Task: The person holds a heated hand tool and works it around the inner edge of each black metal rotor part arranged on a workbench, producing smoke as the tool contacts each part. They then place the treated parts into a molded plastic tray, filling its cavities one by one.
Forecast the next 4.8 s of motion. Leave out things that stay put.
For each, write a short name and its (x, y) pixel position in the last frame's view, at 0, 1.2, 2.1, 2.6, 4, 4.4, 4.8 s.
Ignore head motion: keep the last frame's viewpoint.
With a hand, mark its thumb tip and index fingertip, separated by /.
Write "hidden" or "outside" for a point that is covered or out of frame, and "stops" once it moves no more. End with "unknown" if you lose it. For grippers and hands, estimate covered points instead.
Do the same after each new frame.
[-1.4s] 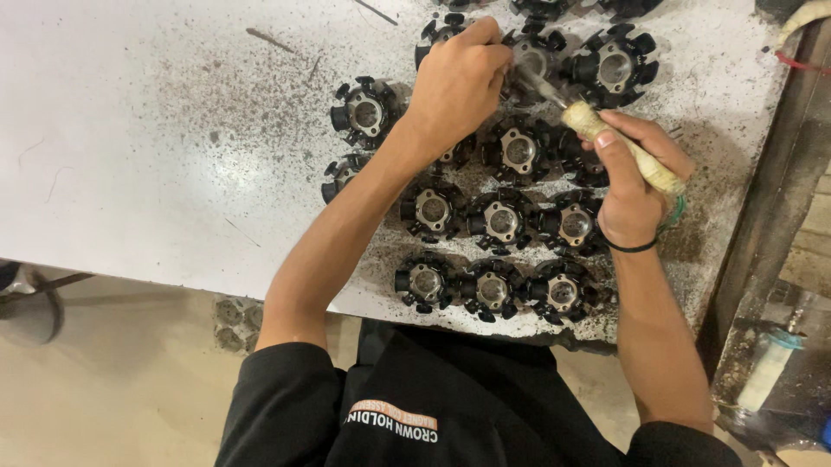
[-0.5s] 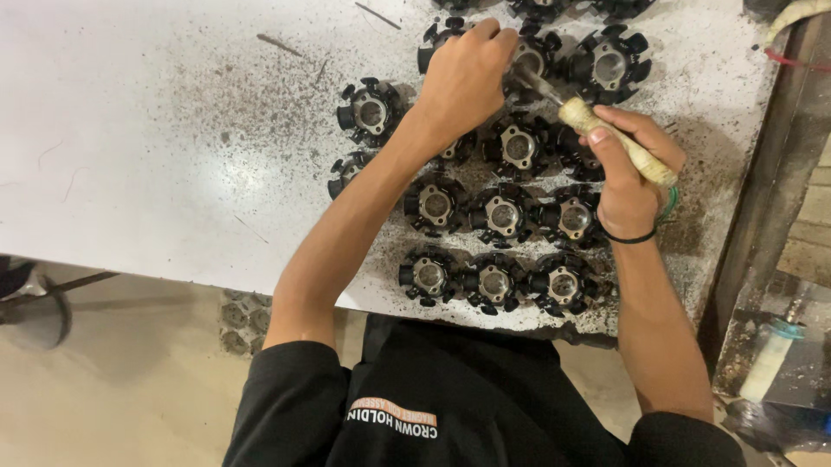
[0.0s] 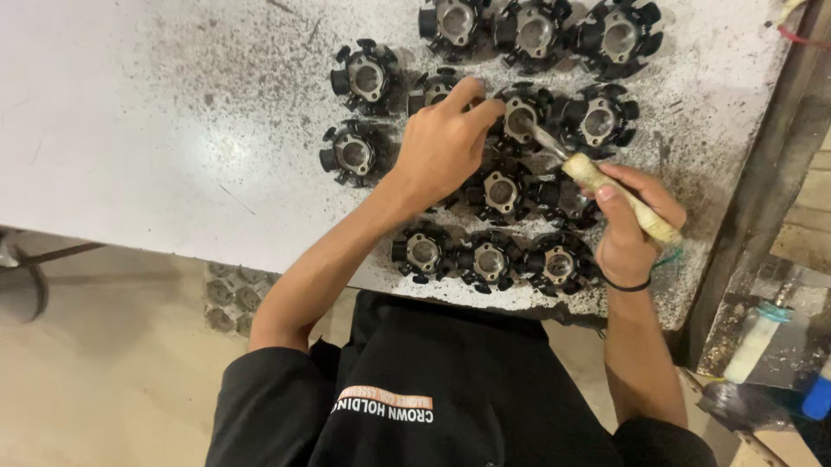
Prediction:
cream-handled soldering iron: (597, 182) (595, 183) (602, 254) (566, 260) (567, 250) (545, 341) (535, 342)
thin solder wire: hidden hidden hidden (325, 282) (350, 263) (324, 292) (353, 290)
left hand: (484, 118)/(495, 106) (491, 128)/(496, 123) (462, 178)/(469, 163) (473, 208)/(478, 199) (484, 199)/(490, 181) (443, 278)/(459, 260) (457, 285)/(464, 272)
right hand: (606, 187)/(608, 169) (603, 190)/(605, 174) (620, 262)/(625, 245) (575, 271)/(580, 252) (583, 265)/(589, 248) (563, 363)/(571, 338) (545, 362)/(552, 341)

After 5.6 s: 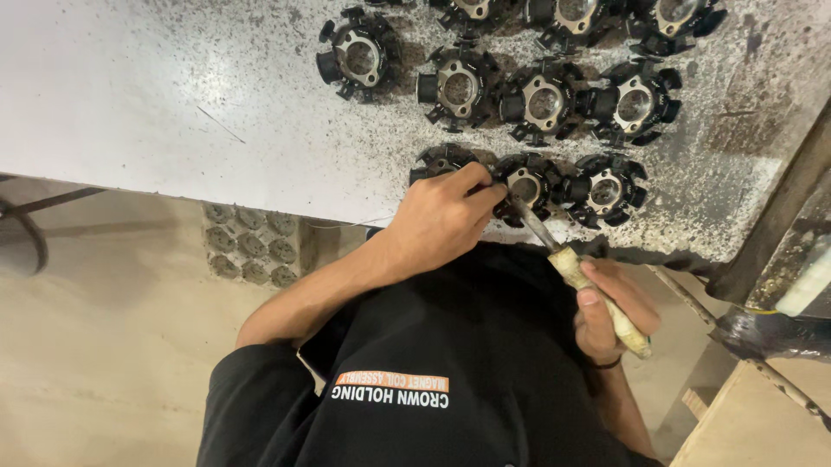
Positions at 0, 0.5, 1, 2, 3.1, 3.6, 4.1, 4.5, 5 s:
cream-handled soldering iron: (574, 272) (572, 276) (681, 278) (642, 280) (688, 294) (659, 217) (655, 210) (666, 205) (663, 207)
left hand: (488, 208)/(503, 191) (485, 207)/(500, 191) (495, 201)/(506, 187) (553, 217)/(578, 197) (565, 213)/(592, 188) (576, 116)/(625, 87) (584, 124)/(602, 106) (586, 118)/(600, 105) (588, 128)/(608, 104)
right hand: (592, 293)/(608, 276) (591, 294)/(604, 276) (683, 305)/(691, 272) (661, 300)/(652, 274) (702, 313)/(698, 285) (690, 239)/(687, 214) (682, 229)/(680, 206) (700, 223)/(688, 206) (694, 225)/(685, 208)

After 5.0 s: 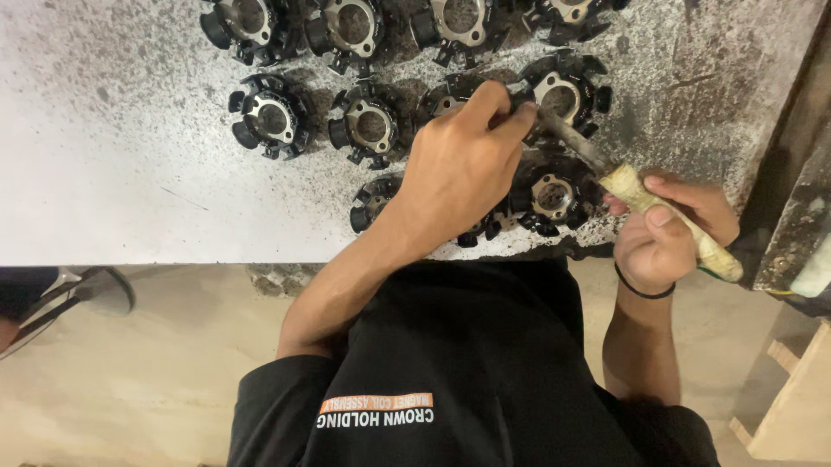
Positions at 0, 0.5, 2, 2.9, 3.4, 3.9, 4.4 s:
cream-handled soldering iron: (635, 193) (635, 194) outside stops
blue-handled soldering iron with cream wrap: hidden hidden outside (746, 320) (576, 196) (663, 161) (701, 138)
thin solder wire: hidden hidden (543, 315) (606, 318) (556, 287) (487, 245) (436, 207)
left hand: (514, 138)/(528, 111) (514, 127)/(526, 111) (531, 313)/(531, 317) (589, 313)/(605, 309) (582, 244)/(601, 240) (447, 233)/(468, 238) (191, 14)/outside
right hand: (666, 213)/(658, 193) (666, 215)/(663, 190) outside (715, 313)/(761, 330) (543, 289)/(549, 295) (701, 224)/(690, 136) (740, 180)/(727, 115)

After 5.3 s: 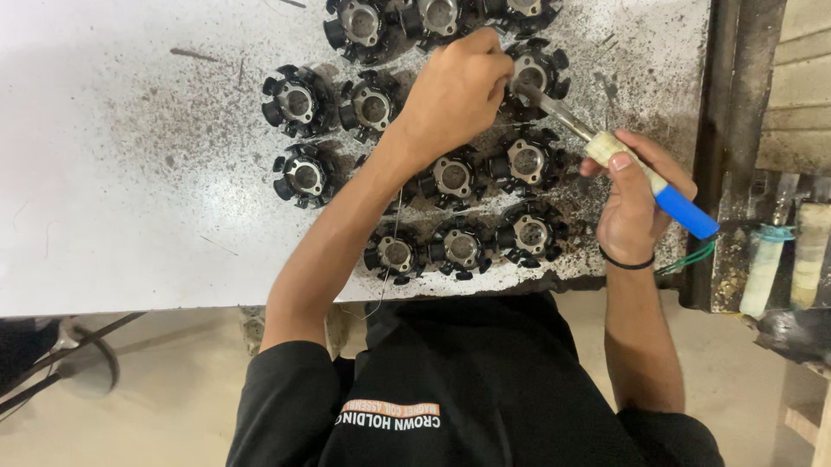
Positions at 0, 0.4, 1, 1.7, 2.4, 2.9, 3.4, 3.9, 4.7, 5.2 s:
blue-handled soldering iron with cream wrap: (615, 157) (613, 162) (618, 159) (659, 152) (622, 69) (615, 63) (615, 59) (620, 58) (615, 59) (660, 42)
thin solder wire: (397, 214) (400, 217) (398, 221) (395, 235) (391, 173) (395, 177) (399, 178) (401, 169) (403, 171) (412, 170)
left hand: (497, 79)/(504, 78) (500, 79)/(505, 77) (501, 85)/(505, 78) (492, 83)/(507, 68) (480, 13)/outside (480, 1)/outside outside outside outside outside
right hand: (623, 157)/(621, 136) (618, 163)/(622, 142) (624, 163)/(634, 143) (661, 155)/(673, 130) (628, 69)/(630, 46) (623, 65)/(626, 39) (623, 60)/(626, 37) (632, 59)/(642, 36) (622, 59)/(622, 35) (665, 43)/(673, 14)

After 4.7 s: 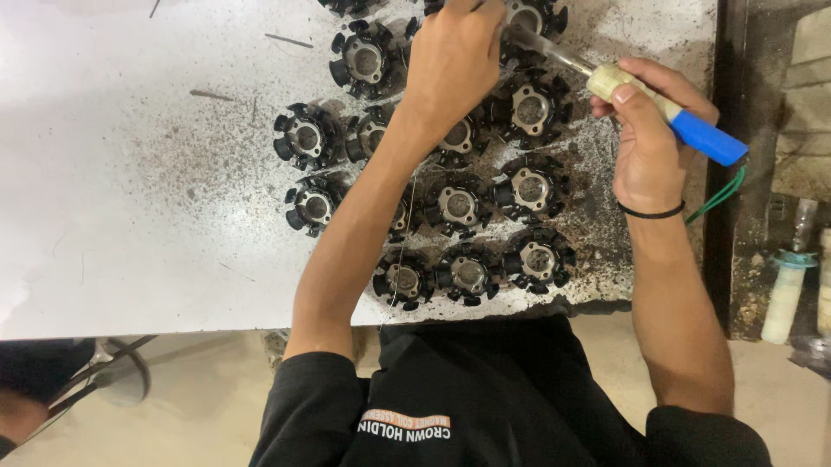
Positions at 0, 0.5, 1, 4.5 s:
blue-handled soldering iron with cream wrap: (621, 90) (665, 75) outside outside
thin solder wire: (412, 201) (419, 203) (403, 150) hidden
left hand: (493, 29)/(497, 17) (507, 14)/(503, 6) outside unknown
right hand: (628, 90)/(627, 66) (671, 76)/(677, 48) outside outside

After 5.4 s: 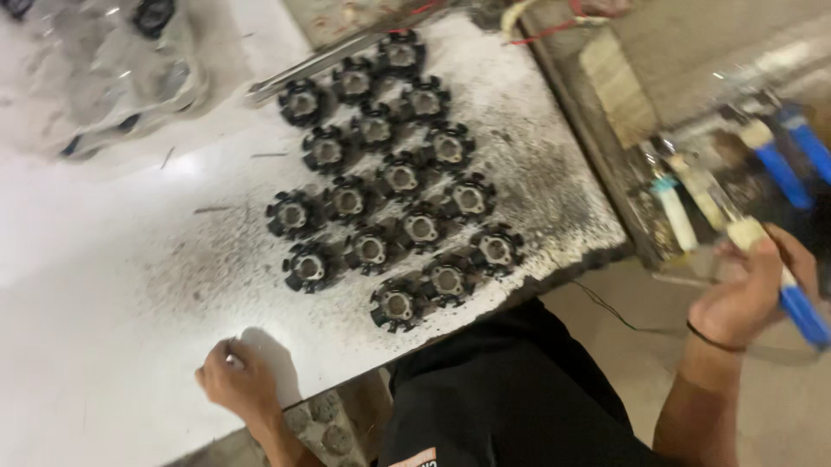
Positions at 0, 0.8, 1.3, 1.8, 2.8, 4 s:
blue-handled soldering iron with cream wrap: (752, 240) (738, 159) stops
cream taped test probe with red lead: (517, 13) (517, 13) (517, 13) (507, 13) (498, 10) (567, 237)
left hand: (234, 341)/(230, 341) (252, 356)/(252, 353) (259, 355)/(254, 347) (259, 352)/(254, 348) (256, 349)/(253, 344) (251, 355)/(249, 350)
right hand: (761, 247)/(762, 236) (709, 12)/(691, 4) outside outside (518, 28)/(503, 30) (550, 246)/(547, 232)

